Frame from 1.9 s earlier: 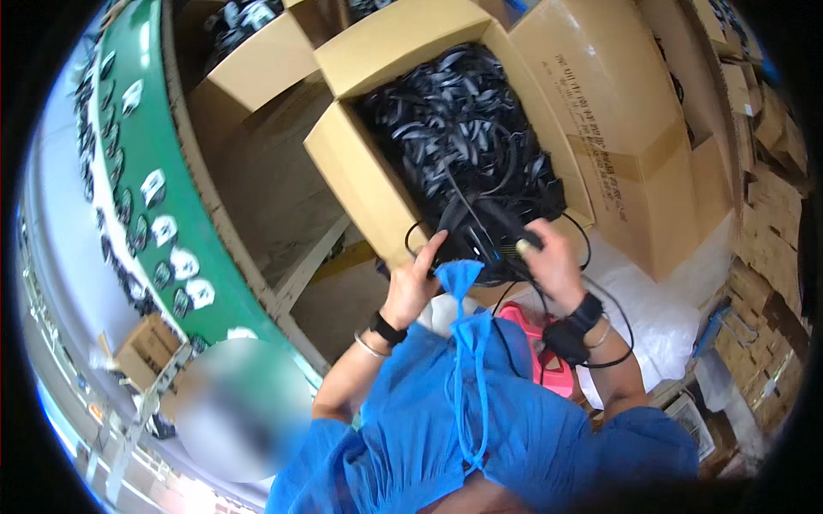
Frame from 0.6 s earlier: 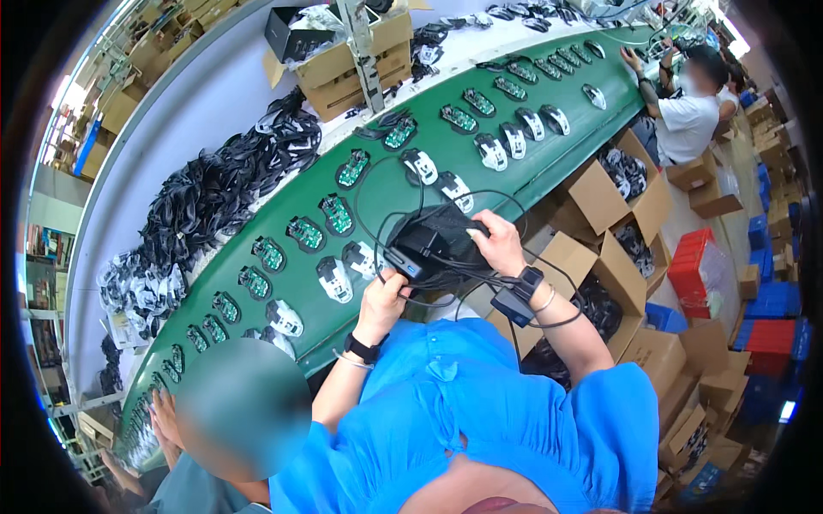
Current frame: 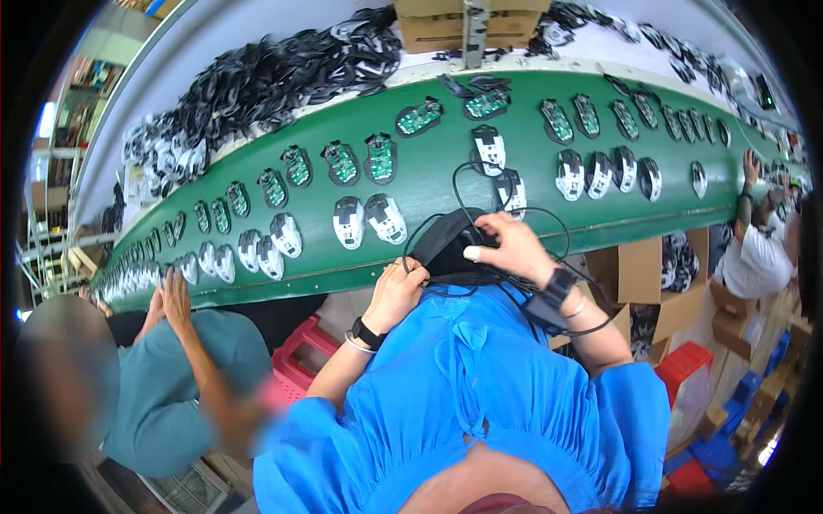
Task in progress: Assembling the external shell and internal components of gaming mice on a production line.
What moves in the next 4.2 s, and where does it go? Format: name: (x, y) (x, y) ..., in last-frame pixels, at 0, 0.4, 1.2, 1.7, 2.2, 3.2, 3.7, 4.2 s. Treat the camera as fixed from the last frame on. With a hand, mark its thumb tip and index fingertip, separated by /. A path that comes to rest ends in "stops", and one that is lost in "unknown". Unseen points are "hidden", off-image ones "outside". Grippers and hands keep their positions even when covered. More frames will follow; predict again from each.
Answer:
black waist pouch with cables: (453, 249) (439, 246) (437, 251) (439, 248) (454, 237) (445, 231) (443, 220) (465, 230)
left hand: (420, 283)/(423, 278) (395, 280)/(398, 259) (433, 242)/(426, 223) (402, 228)/(408, 213) (413, 257)/(431, 216) (432, 229)/(434, 221) (442, 264)/(438, 245) (437, 260)/(423, 252)
right hand: (475, 251)/(483, 224) (452, 242)/(461, 218) (474, 254)/(486, 244) (467, 260)/(477, 252) (457, 222)/(458, 201) (463, 255)/(466, 245) (457, 234)/(459, 209) (477, 254)/(471, 239)

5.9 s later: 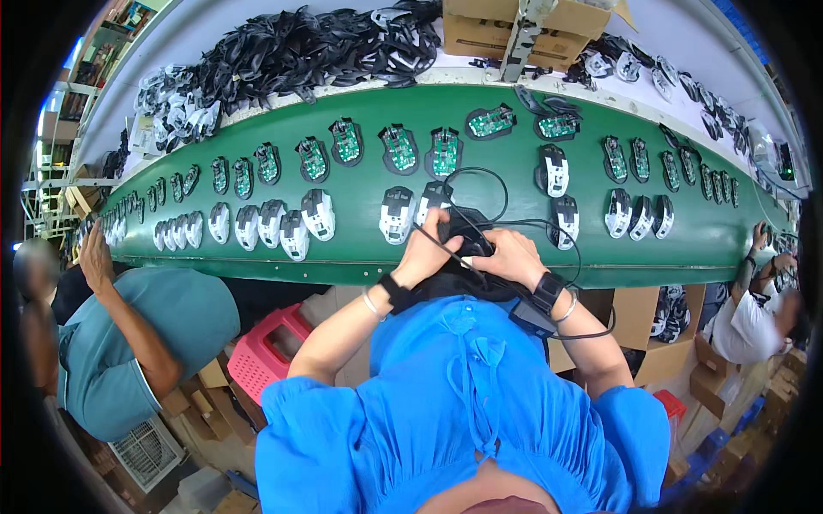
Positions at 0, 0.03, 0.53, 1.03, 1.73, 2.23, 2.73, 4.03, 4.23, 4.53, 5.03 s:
black waist pouch with cables: (463, 254) (464, 255) (457, 278) (454, 273) (461, 268) (453, 261) (452, 261) (417, 307) (406, 303) (417, 289) (420, 291)
left hand: (458, 243)/(450, 217) (462, 236)/(450, 207) (481, 244)/(477, 241) (447, 280)/(453, 241) (471, 244)/(480, 216) (420, 305)/(434, 268) (445, 302)/(454, 288) (412, 359)/(427, 332) (438, 341)/(433, 280) (461, 345)/(456, 320) (445, 351)/(470, 325)
right hand: (470, 262)/(485, 249) (469, 266)/(483, 254) (459, 291)/(461, 267) (464, 266)/(460, 257) (470, 278)/(448, 255) (466, 243)/(452, 219) (459, 235)/(467, 227) (443, 331)/(447, 327) (433, 313)/(429, 308) (439, 315)/(424, 298) (402, 198)/(359, 180)

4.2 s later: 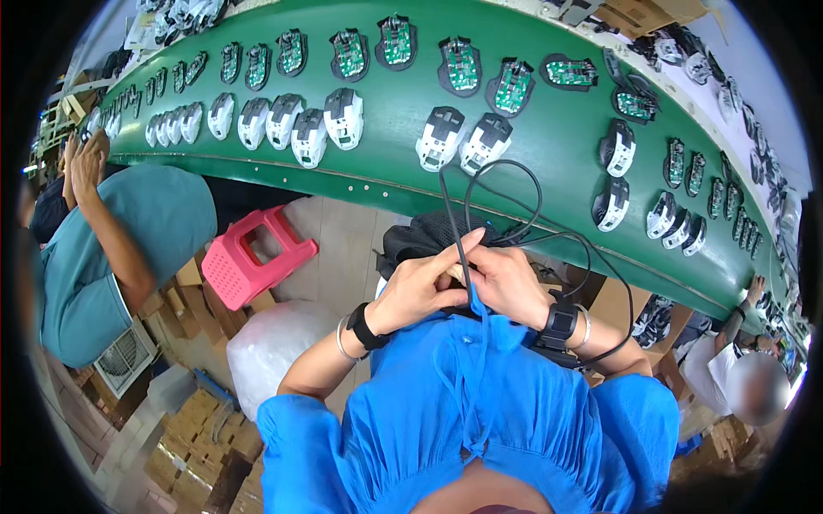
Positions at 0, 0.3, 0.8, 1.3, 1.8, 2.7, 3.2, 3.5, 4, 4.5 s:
black waist pouch with cables: (435, 249) (453, 237) (456, 239) (429, 211) (468, 204) (482, 221) (459, 179) (466, 184) (461, 177) (453, 187)
left hand: (460, 298)/(473, 231) (485, 309)/(485, 279) (467, 313)/(506, 296) (459, 240)/(462, 220) (488, 202)/(491, 187) (461, 202)/(473, 189) (463, 235)/(473, 228) (468, 202)/(473, 191) (429, 218)/(447, 207) (426, 230)/(441, 224)
right hand: (465, 268)/(461, 261) (477, 277)/(468, 257) (480, 133)/(430, 94) (651, 303)/(675, 331) (476, 215)/(495, 171) (537, 207)/(540, 194) (527, 178)/(515, 173) (514, 194)/(504, 184) (525, 162)/(509, 156) (513, 201)/(514, 186)

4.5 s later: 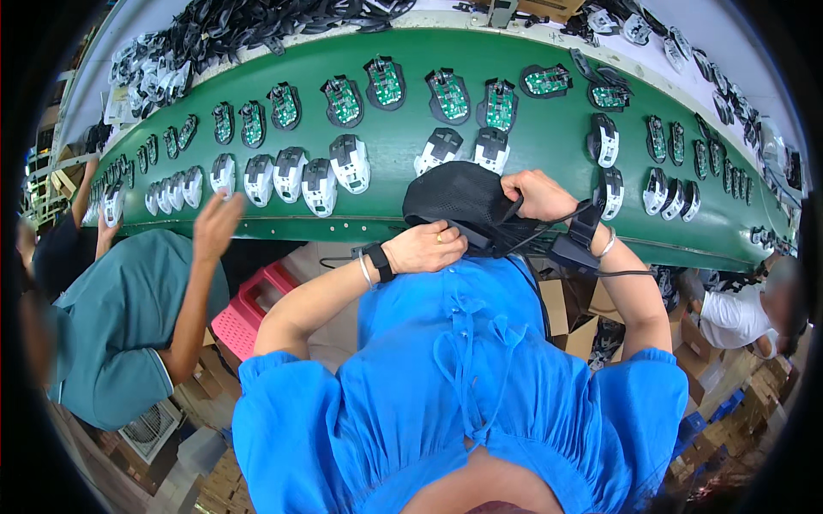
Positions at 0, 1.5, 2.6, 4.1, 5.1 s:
black waist pouch with cables: (465, 208) (481, 221) (442, 221) (425, 201) (409, 203)
left hand: (448, 253)/(461, 244) (464, 198)/(458, 195) (444, 228)/(444, 218) (357, 227)/(355, 218) (358, 227)/(354, 229)
right hand: (522, 209)/(520, 196) (480, 231)/(472, 173) (460, 240)/(480, 230) (360, 228)/(359, 224) (365, 229)/(362, 225)

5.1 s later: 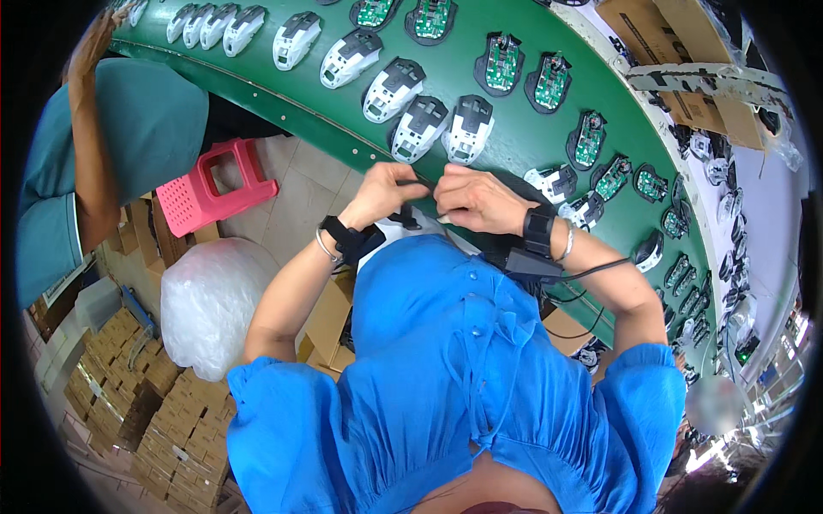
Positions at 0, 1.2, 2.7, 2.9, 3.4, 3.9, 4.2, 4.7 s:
black waist pouch with cables: (502, 212) (490, 280) (451, 421) (424, 429) (366, 391) (322, 357) (295, 338) (265, 263)
left hand: (424, 193)/(415, 190) (459, 295)/(470, 289) (289, 196)/(293, 195) (312, 227)/(316, 228) (310, 323)/(313, 325) (297, 345)/(300, 343) (260, 321)/(261, 314) (267, 295)/(260, 274)
right hand: (450, 213)/(451, 208) (546, 344)/(552, 336) (503, 431)/(488, 445) (471, 427)/(459, 441) (433, 329)/(426, 343) (431, 309)/(425, 326) (439, 301)/(431, 320) (478, 346)/(459, 349)

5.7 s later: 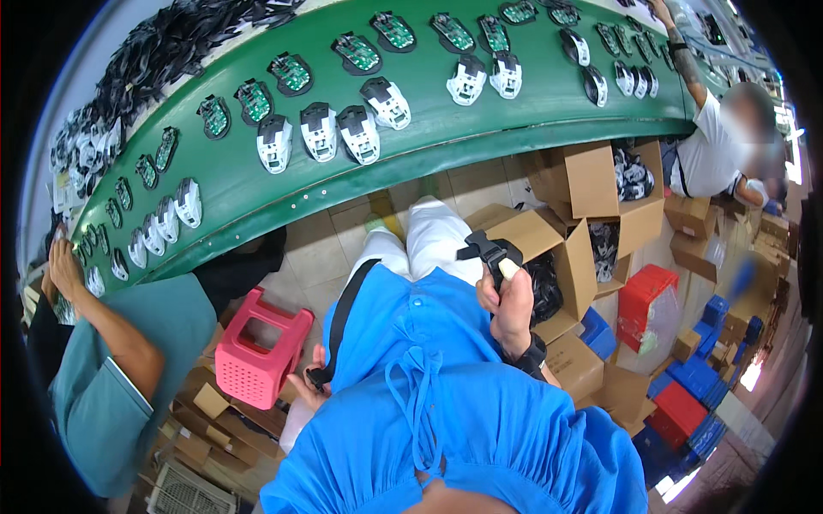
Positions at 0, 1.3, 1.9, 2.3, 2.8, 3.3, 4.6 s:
black waist pouch with cables: (495, 257) (572, 167) (502, 212) (562, 231) (617, 228) (598, 155) (583, 145)
left hand: (315, 379)/(319, 353) (356, 273)/(351, 265) (519, 160)/(520, 153) (494, 153)/(496, 159) (576, 127)/(591, 154) (572, 138)/(582, 171) (579, 155)/(567, 176)
right hand: (518, 258)/(484, 276) (580, 161)/(584, 185) (610, 157)/(614, 183) (633, 133)/(639, 158) (635, 142)/(639, 150) (620, 170)/(605, 159) (593, 158)/(588, 158)

